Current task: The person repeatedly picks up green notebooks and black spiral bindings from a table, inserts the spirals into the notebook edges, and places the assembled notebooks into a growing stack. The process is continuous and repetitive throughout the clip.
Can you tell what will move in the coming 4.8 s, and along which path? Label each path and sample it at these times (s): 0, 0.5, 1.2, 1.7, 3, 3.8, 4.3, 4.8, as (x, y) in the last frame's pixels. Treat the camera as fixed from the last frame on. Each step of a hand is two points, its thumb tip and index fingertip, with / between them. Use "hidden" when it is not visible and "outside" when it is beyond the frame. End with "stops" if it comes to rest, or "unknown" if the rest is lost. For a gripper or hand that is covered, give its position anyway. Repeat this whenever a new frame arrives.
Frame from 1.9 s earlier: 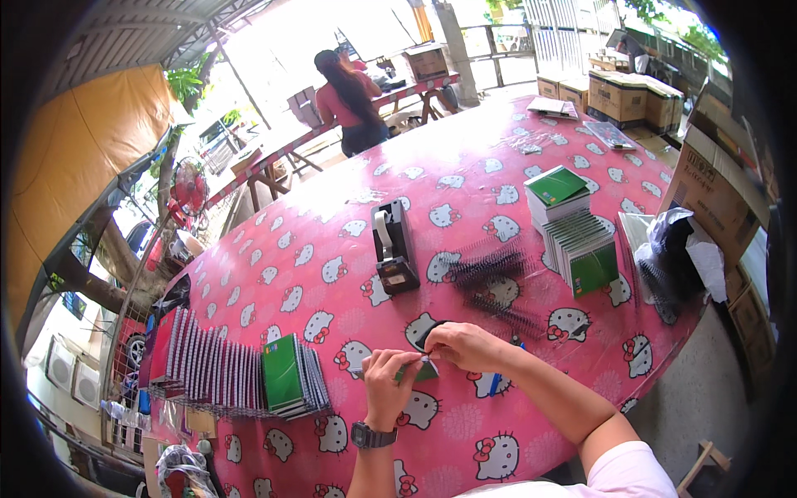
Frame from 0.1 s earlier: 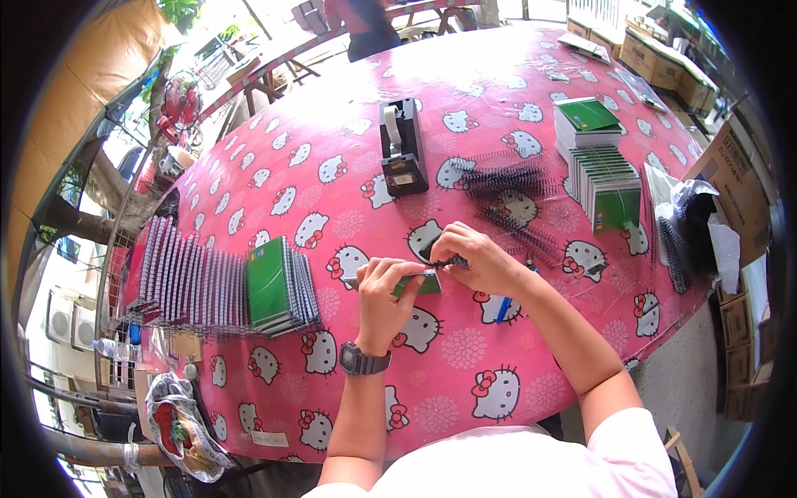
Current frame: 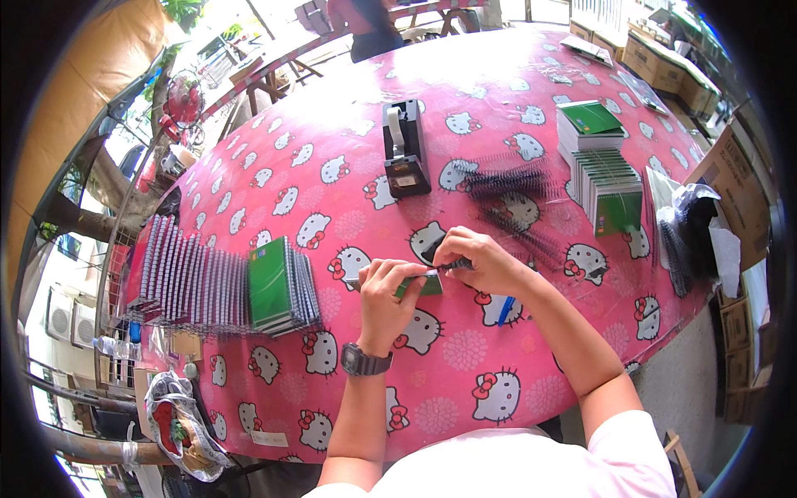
green notebook: (406, 283) (408, 292) (406, 294) (412, 293) (429, 282) (422, 289) (425, 286) (432, 286)
black spiral binding: (453, 265) (463, 280) (476, 298) (482, 294) (472, 283) (430, 289) (430, 287) (435, 281)
black curved rubber pad: (435, 249) (435, 249) (451, 279) (459, 248) (429, 266) (446, 274) (441, 273) (445, 263)
left hand: (421, 278)/(422, 269) (436, 292)/(429, 278) (434, 291)/(427, 279) (427, 299)/(416, 287) (433, 290)/(410, 261) (415, 293)/(412, 268) (393, 281)/(387, 265) (395, 283)/(388, 264)
right hand: (454, 273)/(439, 261) (452, 266)/(440, 247) (475, 296)/(445, 251) (461, 275)/(460, 240) (439, 272)/(432, 271) (457, 279)/(440, 268) (451, 281)/(431, 270) (456, 266)/(431, 254)

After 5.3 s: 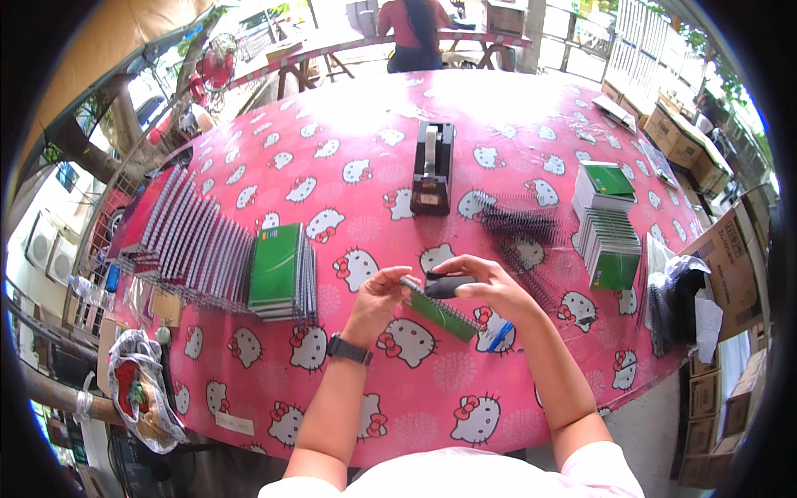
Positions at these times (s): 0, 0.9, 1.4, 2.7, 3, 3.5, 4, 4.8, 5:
green notebook: (438, 314) (445, 338) (432, 341) (266, 284) (275, 266) (274, 266) (278, 270) (291, 263) (291, 263)
black spiral binding: (443, 305) (452, 315) (436, 318) (258, 255) (255, 269) (255, 271) (257, 271) (269, 263) (269, 264)
black curved rubber pad: (448, 285) (467, 279) stops
stack of spiral-bound green notebooks: (283, 274) (283, 274) (283, 274) (283, 274) (283, 274) (294, 276) (295, 279) (304, 274) (305, 274)
left hand: (407, 289)/(408, 271) (438, 310)/(435, 288) (431, 308)/(419, 286) (264, 263)/(245, 251) (271, 284)/(251, 278) (244, 287)/(251, 275) (242, 303)/(259, 283) (248, 305)/(277, 285) (249, 307)/(274, 282)
right hand: (452, 291)/(440, 271) (433, 343)/(453, 260) (435, 315)/(438, 293) (344, 242)/(352, 190) (350, 233)/(355, 211) (302, 206)/(297, 221) (309, 212)/(297, 227) (333, 215)/(317, 233) (331, 219)/(318, 227)

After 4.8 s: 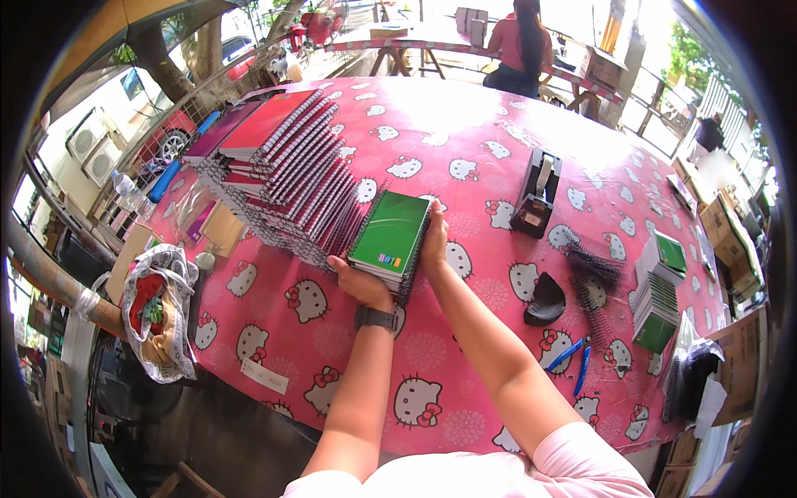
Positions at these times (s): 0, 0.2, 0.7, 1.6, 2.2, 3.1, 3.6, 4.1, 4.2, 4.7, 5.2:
green notebook: (390, 232) (389, 232) (390, 228) (380, 231) (364, 228) (379, 230) stops
black spiral binding: (366, 224) (364, 225) (366, 221) (357, 224) (340, 223) (356, 224) stops
black curved rubber pad: (544, 300) (544, 300) (544, 300) (544, 300) (544, 300) (544, 300) (544, 300) (544, 300) (544, 300) (554, 318) (623, 319)
stack of unbound green notebooks: (655, 314) (655, 314) (655, 314) (655, 314) (655, 314) (646, 312) (657, 316) (517, 221) (519, 228) (505, 249) (515, 245)
stack of spiral-bound green notebooks: (390, 247) (389, 247) (391, 242) (384, 246) (371, 242) (380, 243) stops
left hand: (326, 259)/(358, 248) (326, 260)/(355, 244) (333, 252)/(361, 238) (330, 246)/(344, 229) (321, 250)/(346, 234) (640, 317)/(621, 260) (644, 326)/(640, 281) (500, 234)/(489, 194) (499, 239)/(492, 199) (487, 252)/(463, 193) (510, 271)/(523, 218)
right hand: (437, 200)/(412, 212) (433, 204)/(412, 206) (430, 200)/(414, 203) (404, 194)/(395, 195) (404, 204)/(397, 205) (661, 334)/(665, 328) (670, 339)/(672, 332) (602, 331)/(605, 324) (582, 338)/(585, 329) (566, 310)/(567, 297) (633, 318)/(636, 309)

